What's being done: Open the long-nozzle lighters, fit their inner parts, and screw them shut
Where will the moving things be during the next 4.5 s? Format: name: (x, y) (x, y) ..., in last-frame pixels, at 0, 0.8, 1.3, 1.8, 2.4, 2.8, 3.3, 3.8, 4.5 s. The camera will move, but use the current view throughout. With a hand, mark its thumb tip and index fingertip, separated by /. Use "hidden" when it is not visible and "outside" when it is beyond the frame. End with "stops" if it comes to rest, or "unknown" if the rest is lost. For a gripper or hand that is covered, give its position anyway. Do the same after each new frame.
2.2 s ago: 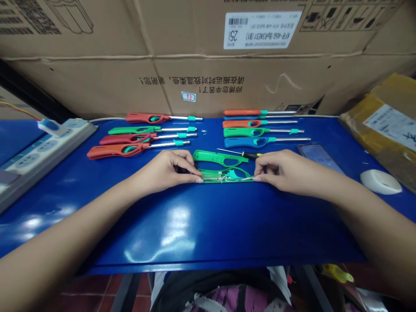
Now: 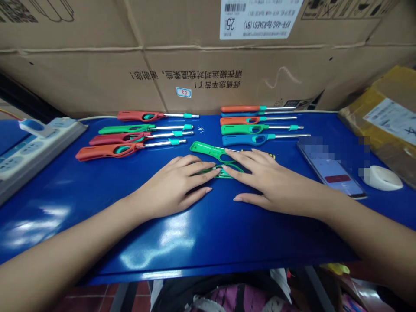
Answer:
green long-nozzle lighter body: (222, 172) (226, 173) (226, 173) (227, 174) (226, 176) (227, 179) (227, 179) (223, 180) (224, 181)
green lighter cover half: (214, 152) (214, 152) (214, 152) (217, 154) (225, 150) (218, 169) (223, 173) (219, 175) (220, 176)
left hand: (209, 189)/(222, 173) (210, 193)/(225, 177) (211, 194)/(224, 177) (211, 193)/(225, 176) (203, 177)/(218, 159) (205, 179)/(215, 158) (209, 184)/(213, 168) (206, 184)/(210, 169) (204, 183)/(211, 171)
right hand: (236, 198)/(222, 170) (239, 172)/(230, 163) (237, 176)/(230, 168) (245, 164)/(236, 164) (247, 153)/(248, 156) (242, 156)/(247, 163) (237, 183)/(228, 164) (235, 181)/(230, 171) (234, 184)/(230, 172)

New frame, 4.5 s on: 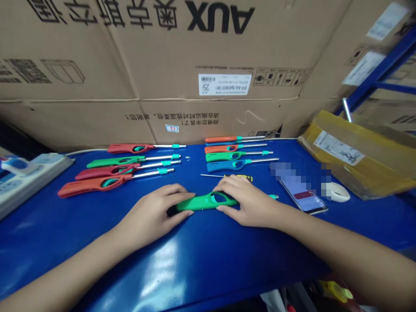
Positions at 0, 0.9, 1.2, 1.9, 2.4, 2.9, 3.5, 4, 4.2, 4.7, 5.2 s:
green lighter cover half: (205, 202) (206, 203) (206, 203) (206, 205) (207, 209) (206, 199) (203, 205) (203, 212) (204, 206) (205, 205) (205, 201)
left hand: (191, 210)/(197, 197) (192, 213)/(200, 199) (193, 214)/(201, 199) (190, 215)/(197, 200) (199, 220)/(199, 211) (192, 209)/(191, 203) (197, 199)/(205, 203) (202, 225)/(211, 210) (198, 216)/(205, 203) (198, 216)/(205, 207) (193, 214)/(200, 205)
right hand: (219, 208)/(215, 198) (220, 209)/(216, 198) (220, 209)/(216, 197) (221, 211)/(217, 202) (221, 213)/(222, 212) (221, 202)/(221, 200) (218, 216)/(205, 202) (218, 217)/(208, 213) (217, 213)/(208, 202) (217, 209)/(212, 207) (220, 206)/(222, 205)

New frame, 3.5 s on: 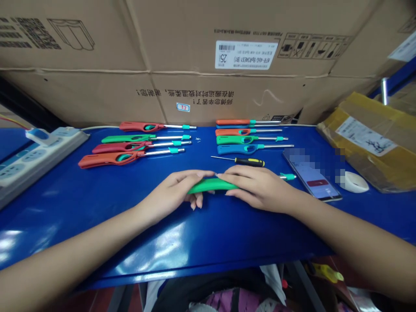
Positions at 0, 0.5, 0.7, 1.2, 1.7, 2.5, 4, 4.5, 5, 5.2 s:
green long-nozzle lighter body: (218, 186) (219, 191) (219, 186) (219, 186) (219, 182) (219, 180) (222, 189) (225, 189) stops
green lighter cover half: (214, 183) (215, 189) (216, 184) (215, 183) (216, 180) (216, 178) (219, 187) (222, 187) (224, 188) (225, 188)
black and yellow screwdriver: (239, 160) (239, 160) (239, 160) (239, 160) (239, 160) (232, 160) (225, 155) (231, 152) (239, 145) (236, 150)
tiny silver screw: hidden hidden hidden hidden hidden hidden (194, 140) (197, 148) (210, 146) (206, 148)
left hand: (209, 176)/(216, 182) (214, 200)/(222, 187) (210, 192)/(217, 181) (209, 192)/(216, 185) (204, 190)/(211, 183) (202, 179)/(208, 173) (205, 198)/(211, 187) (208, 200)/(212, 185) (208, 201)/(215, 186) (209, 201)/(216, 186)
right hand: (229, 194)/(216, 180) (229, 194)/(219, 191) (228, 191)/(219, 181) (228, 188)/(222, 186) (230, 186)/(231, 186) (236, 167)/(234, 168) (228, 163)/(225, 156) (237, 155)/(236, 151) (248, 144)/(248, 145) (243, 151)/(244, 150)

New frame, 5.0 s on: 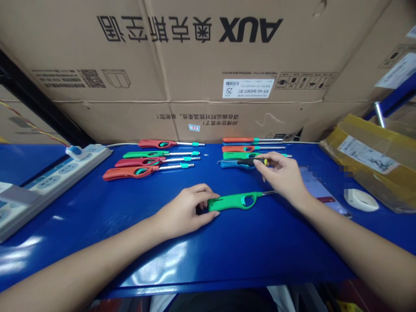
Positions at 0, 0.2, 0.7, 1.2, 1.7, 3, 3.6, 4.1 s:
black and yellow screwdriver: (245, 161) (242, 165) (235, 175) (240, 169) (255, 165) (251, 170) (249, 171) (246, 176)
tiny silver screw: (218, 162) (215, 164) (211, 161) (212, 169) (229, 191) (214, 195) (214, 196) (213, 198)
left hand: (217, 214)/(224, 200) (217, 214)/(224, 200) (218, 213)/(224, 199) (220, 215)/(225, 200) (225, 220)/(228, 202) (214, 198)/(217, 199) (215, 200)/(217, 201) (216, 202)/(218, 203)
right hand: (253, 161)/(253, 161) (248, 167)/(249, 166) (240, 182)/(244, 182) (247, 171)/(251, 170) (268, 146)/(266, 154) (258, 153)/(260, 157) (256, 157)/(259, 159) (250, 166)/(251, 164)

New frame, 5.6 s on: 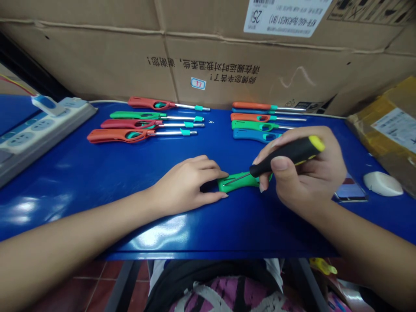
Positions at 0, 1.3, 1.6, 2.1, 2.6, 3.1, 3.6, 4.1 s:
black and yellow screwdriver: (268, 165) (268, 162) (271, 165) (270, 160) (265, 154) (272, 161) stops
right hand: (269, 159)/(278, 146) (269, 166)/(280, 121) (266, 164)/(271, 136) (289, 152)/(274, 130) (282, 142)/(268, 124) (265, 157)/(270, 137) (280, 156)/(275, 121) (283, 159)/(277, 116)

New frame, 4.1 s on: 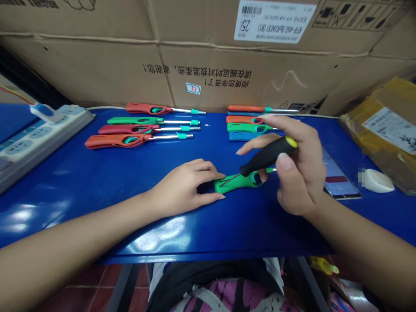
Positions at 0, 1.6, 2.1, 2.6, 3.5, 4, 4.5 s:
black and yellow screwdriver: (258, 161) (255, 165) (255, 175) (255, 177) (257, 165) (253, 168) (251, 166)
right hand: (272, 160)/(263, 120) (269, 173)/(259, 135) (260, 181)/(252, 148) (252, 182)/(244, 156) (264, 168)/(261, 137) (258, 177)/(255, 142) (267, 174)/(257, 139)

